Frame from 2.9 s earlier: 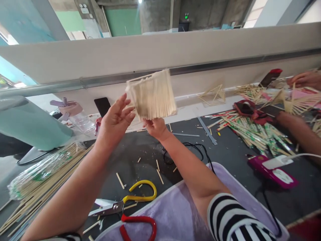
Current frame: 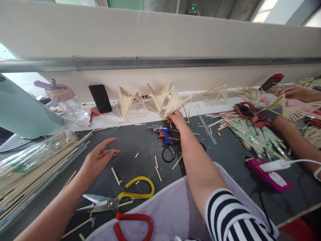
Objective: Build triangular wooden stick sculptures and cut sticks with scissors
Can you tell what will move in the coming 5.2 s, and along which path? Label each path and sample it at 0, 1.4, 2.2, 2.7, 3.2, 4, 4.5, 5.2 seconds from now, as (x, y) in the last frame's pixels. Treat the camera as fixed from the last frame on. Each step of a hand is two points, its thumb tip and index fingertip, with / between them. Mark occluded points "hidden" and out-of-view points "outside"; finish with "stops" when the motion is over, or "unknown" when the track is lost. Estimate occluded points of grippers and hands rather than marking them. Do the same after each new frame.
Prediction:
scissors with red and yellow handles: (115, 204) (115, 204) (115, 209) (148, 153) (203, 146) (194, 145) (190, 149) (191, 146)
short wooden stick offcuts: (135, 179) (135, 179) (135, 179) (135, 179) (135, 179) (135, 179) (121, 200) (104, 181)

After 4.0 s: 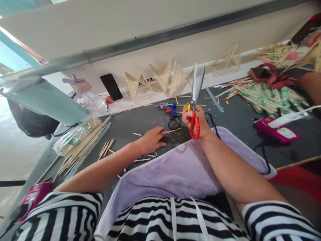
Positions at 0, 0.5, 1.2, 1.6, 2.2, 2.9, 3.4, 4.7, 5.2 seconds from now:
scissors with red and yellow handles: (193, 106) (188, 110) (190, 108) (197, 103) (188, 108) (184, 112) (181, 115) (175, 144) (174, 148)
short wooden stick offcuts: (144, 157) (138, 155) (125, 146) (123, 147) (121, 150) (114, 149) (105, 156) stops
left hand: (163, 144)/(165, 132) (138, 162)/(145, 151) (137, 138)/(142, 129) (146, 136)/(146, 137) (127, 155)/(126, 157) (126, 147)/(125, 150) (126, 176)/(128, 178) (99, 136)/(96, 133) unknown

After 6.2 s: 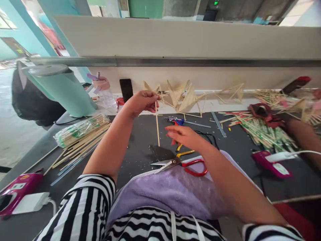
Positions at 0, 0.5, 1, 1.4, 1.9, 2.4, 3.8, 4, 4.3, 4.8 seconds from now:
bundle of wooden sticks: (157, 122) (104, 126) (101, 124) (100, 122) (162, 123) (157, 127) (149, 138) (149, 137) (148, 137) (151, 133)
left hand: (158, 97)/(159, 100) (116, 109)/(117, 112) (110, 129)/(110, 127) (114, 113)/(110, 114) (165, 119)/(161, 119) (162, 128)/(159, 129) (103, 134)/(104, 132) (103, 131)/(104, 129) (100, 128)/(101, 126) (140, 125)/(137, 124)
right hand: (168, 135)/(164, 130) (151, 149)/(149, 150) (150, 154)/(147, 156) (153, 146)/(149, 148) (158, 133)/(155, 129) (157, 142)/(161, 146) (154, 146)/(158, 149) (154, 146)/(158, 149) (155, 145)/(158, 148) (156, 143)/(158, 147)

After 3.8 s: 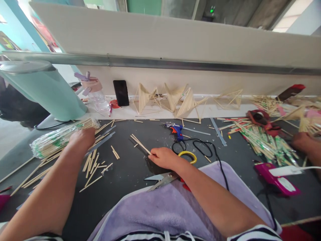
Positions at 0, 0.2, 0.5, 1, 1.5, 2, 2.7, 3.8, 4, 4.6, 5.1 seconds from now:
bundle of wooden sticks: (143, 147) (144, 146) (143, 145) (146, 142) (141, 147) (142, 149) (146, 149) (152, 149) (155, 140) (157, 136) (161, 135)
left hand: (91, 142)/(93, 139) (91, 139)/(92, 136) (87, 135)/(88, 133) (133, 134)/(131, 132) (139, 141)/(138, 139) (133, 135)/(135, 130) (139, 140)/(142, 126) (165, 140)/(174, 128) (134, 125)/(141, 116) (85, 153)/(87, 150) (134, 127)/(134, 126)
right hand: (150, 157)/(153, 160) (149, 156)/(153, 159) (150, 155)/(154, 159) (151, 153)/(154, 157) (145, 158)/(144, 161) (145, 161)/(146, 165) (146, 160)/(147, 163) (150, 154)/(148, 154) (151, 151)/(150, 151) (151, 149)/(152, 148) (153, 145)/(154, 143)

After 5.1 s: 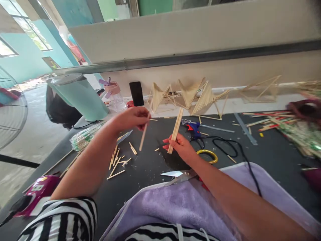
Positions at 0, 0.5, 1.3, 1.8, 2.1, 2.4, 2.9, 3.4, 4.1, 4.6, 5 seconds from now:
bundle of wooden sticks: (176, 131) (172, 132) (171, 133) (171, 133) (172, 133) (173, 131) (171, 134) (171, 132) (171, 135) (172, 131) (169, 122)
left hand: (149, 123)/(149, 122) (172, 127)/(173, 125) (175, 133)/(174, 130) (173, 133)/(172, 131) (173, 132)/(174, 130) (150, 123)/(153, 122) (113, 143)/(117, 142) (119, 124)/(118, 125) (172, 116)/(171, 114) (179, 123)/(182, 123) (174, 109)/(175, 108)
right hand: (168, 140)/(169, 139) (168, 140)/(166, 139) (167, 143)/(167, 144) (167, 144)/(166, 145) (167, 143)/(166, 144) (166, 142)/(167, 142) (166, 146)/(165, 146) (166, 143)/(166, 143) (167, 142)/(166, 143) (168, 143)/(166, 144) (168, 142)/(165, 140)

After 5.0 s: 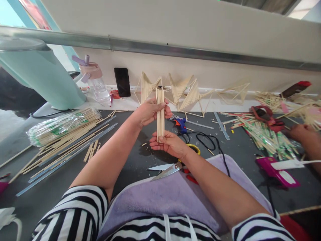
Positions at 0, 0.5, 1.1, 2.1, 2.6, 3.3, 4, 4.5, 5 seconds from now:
bundle of wooden sticks: (160, 116) (161, 116) (160, 116) (161, 115) (161, 116) (164, 115) (162, 112) (166, 105) (151, 115)
left hand: (166, 103)/(167, 102) (166, 104)/(172, 100) (162, 109)/(172, 98) (166, 109)/(169, 106) (166, 108)/(171, 106) (171, 116)/(174, 116) (170, 114)/(172, 115) (175, 112)/(174, 116) (157, 118)/(158, 124)
right hand: (158, 137)/(154, 135) (158, 139)/(155, 138) (158, 139)/(154, 139) (159, 139)/(155, 139) (158, 140)/(155, 140) (159, 137)/(156, 136) (169, 124)/(156, 128) (162, 132)/(163, 122) (161, 125)/(161, 113)

